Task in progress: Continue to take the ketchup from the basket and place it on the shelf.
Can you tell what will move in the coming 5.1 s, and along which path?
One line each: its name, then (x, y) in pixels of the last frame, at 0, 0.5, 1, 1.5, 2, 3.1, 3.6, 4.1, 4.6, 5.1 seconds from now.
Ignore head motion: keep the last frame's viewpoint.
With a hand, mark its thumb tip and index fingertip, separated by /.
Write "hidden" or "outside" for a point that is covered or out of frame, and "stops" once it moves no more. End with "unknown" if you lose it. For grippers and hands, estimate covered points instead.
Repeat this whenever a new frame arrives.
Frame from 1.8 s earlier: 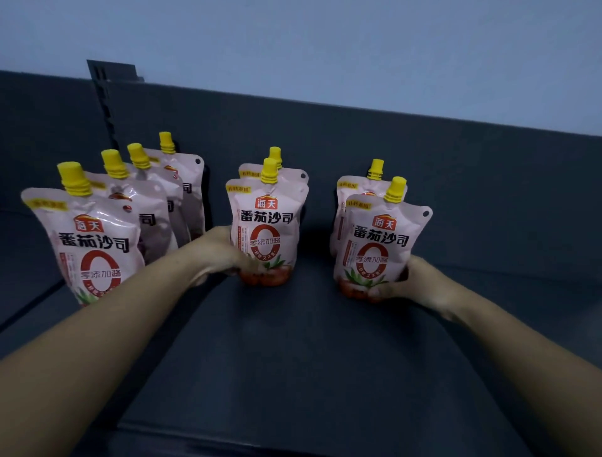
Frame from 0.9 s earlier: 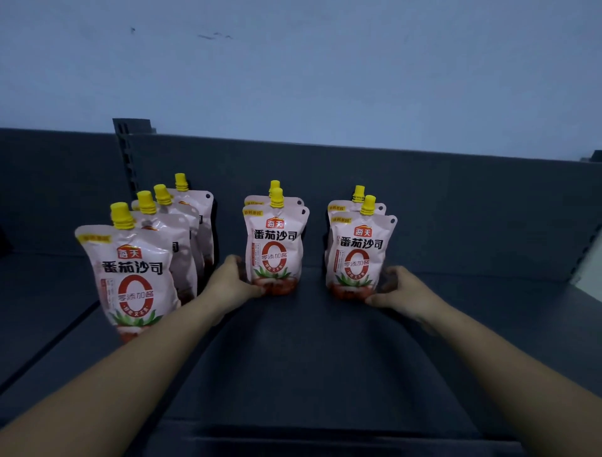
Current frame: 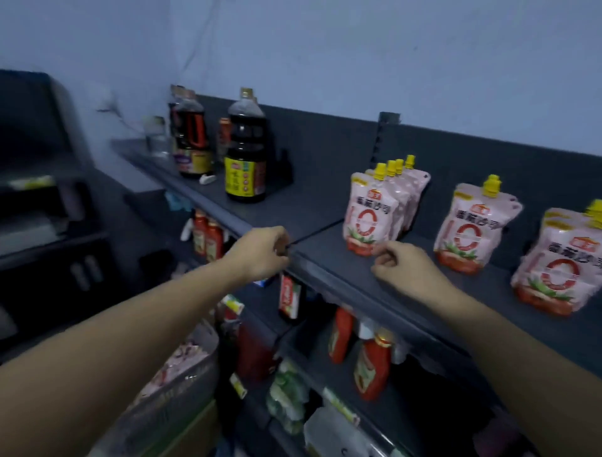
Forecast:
pink ketchup pouch with yellow cap: hidden hidden hidden (132, 405) (132, 405) (128, 401) (123, 399) (120, 382) (116, 346) (115, 276)
pink ketchup pouch with yellow cap: hidden hidden hidden (121, 372) (117, 371) (136, 342) (117, 387) (120, 385) (125, 305) (119, 252)
left hand: (287, 258)/(285, 244) (51, 294)/(46, 276) (48, 324)/(45, 317) (91, 348)/(91, 347) (104, 381)/(104, 375) (115, 386)/(123, 371) (120, 382)/(121, 381) (117, 368)/(116, 372) (114, 330)/(118, 334) (116, 279)/(124, 273)
right hand: (376, 269)/(369, 259) (162, 277)/(161, 268) (136, 312)/(138, 307) (178, 332)/(181, 330) (158, 390)/(159, 389) (170, 357)/(170, 359) (134, 407)/(157, 407) (126, 410)/(140, 414) (156, 326)/(151, 333) (143, 278)/(149, 278)

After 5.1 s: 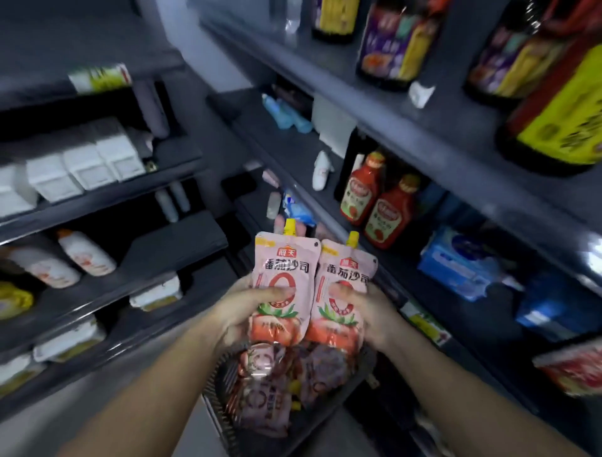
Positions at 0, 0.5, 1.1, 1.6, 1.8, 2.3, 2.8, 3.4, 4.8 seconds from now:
pink ketchup pouch with yellow cap: (283, 287) (421, 273) hidden hidden hidden outside outside outside outside
pink ketchup pouch with yellow cap: (341, 296) outside hidden hidden hidden hidden hidden hidden hidden
left hand: (293, 302)/(296, 283) (435, 301)/(423, 259) unknown
right hand: (325, 294)/(324, 284) (490, 276)/(487, 242) unknown

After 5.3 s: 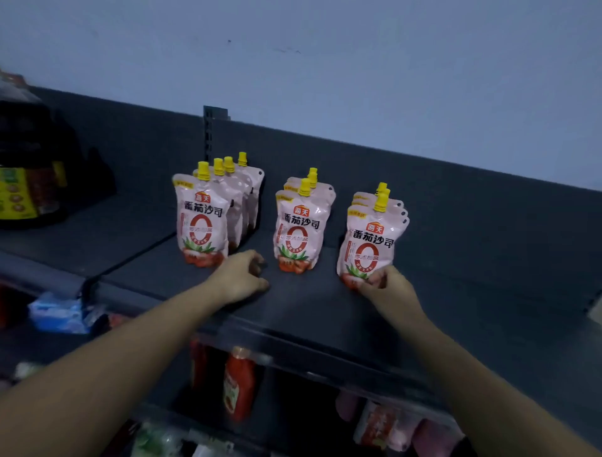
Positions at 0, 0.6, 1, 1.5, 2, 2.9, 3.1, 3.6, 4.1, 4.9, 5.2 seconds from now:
left hand: (270, 285)/(265, 262) outside unknown
right hand: (353, 279)/(370, 283) (78, 352)/(69, 350) outside outside outside outside outside outside outside outside outside

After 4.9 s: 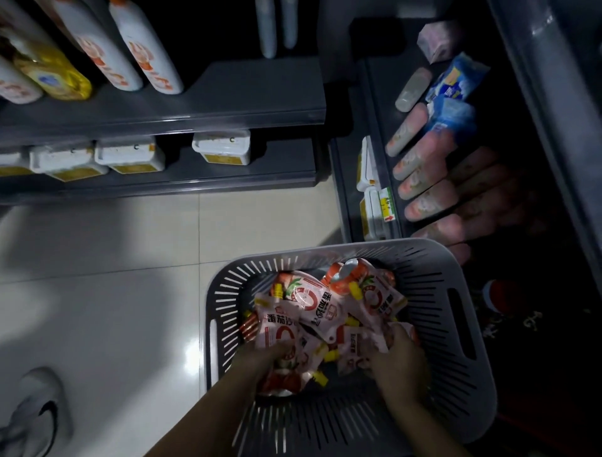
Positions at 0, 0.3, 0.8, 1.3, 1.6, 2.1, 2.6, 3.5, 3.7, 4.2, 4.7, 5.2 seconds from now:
pink ketchup pouch with yellow cap: (280, 346) (278, 346) (280, 346) (285, 353) (307, 342) hidden hidden hidden hidden hidden hidden hidden
pink ketchup pouch with yellow cap: (371, 325) (349, 337) (350, 349) (346, 353) (377, 335) hidden hidden hidden hidden hidden hidden hidden
left hand: (293, 345)/(285, 347) (289, 352)/(284, 347) (290, 354)/(283, 352) (295, 346)/(292, 342) (317, 341)/(317, 329) unknown
right hand: (368, 335)/(382, 334) (336, 343)/(336, 336) (346, 361)/(354, 348) (342, 362)/(344, 344) (366, 340)/(365, 321) unknown

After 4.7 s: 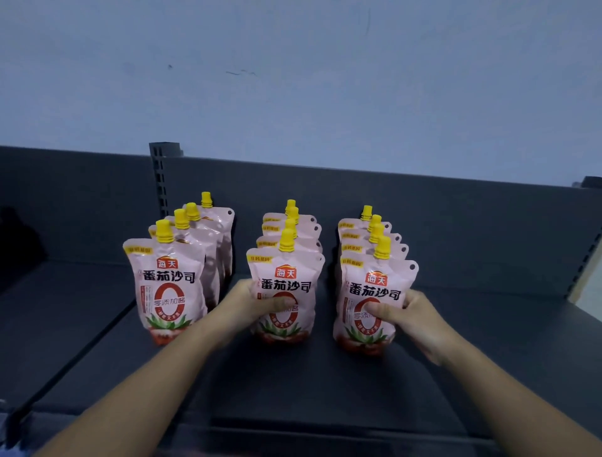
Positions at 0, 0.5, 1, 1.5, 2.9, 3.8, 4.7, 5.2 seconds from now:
pink ketchup pouch with yellow cap: (372, 303) (382, 302) (382, 304) (387, 303) (414, 280) (382, 307) stops
left hand: (293, 303)/(293, 285) (295, 309)/(295, 292) (286, 330)/(280, 299) (331, 341)/(310, 338) (386, 332)/(383, 244) (382, 325)/(354, 289) (322, 359)/(332, 354) (289, 318)/(258, 276)
right hand: (367, 308)/(360, 297) (376, 306)/(370, 296) (382, 345)/(376, 314) (393, 316)/(386, 307) (426, 330)/(418, 275) (393, 328)/(398, 309) (363, 331)/(376, 335) (279, 319)/(293, 286)

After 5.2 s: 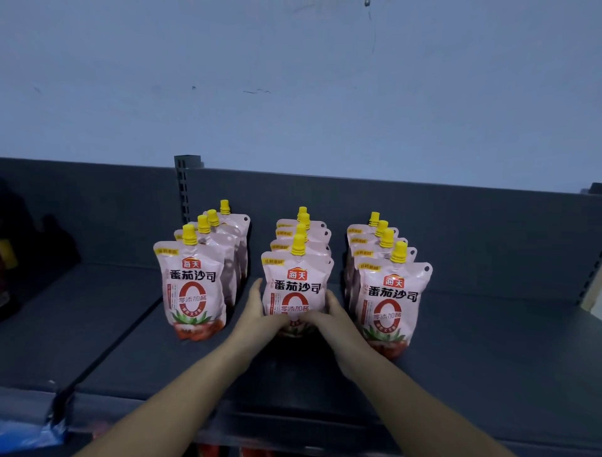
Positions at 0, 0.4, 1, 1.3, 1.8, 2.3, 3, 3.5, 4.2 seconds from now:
left hand: (300, 315)/(272, 277) (293, 319)/(288, 280) (282, 323)/(282, 305) (266, 338)/(255, 320) (134, 430)/(136, 392) outside unknown
right hand: (292, 316)/(304, 286) (293, 322)/(300, 287) (298, 321)/(308, 314) (304, 346)/(315, 320) (236, 403)/(232, 343) outside outside outside outside

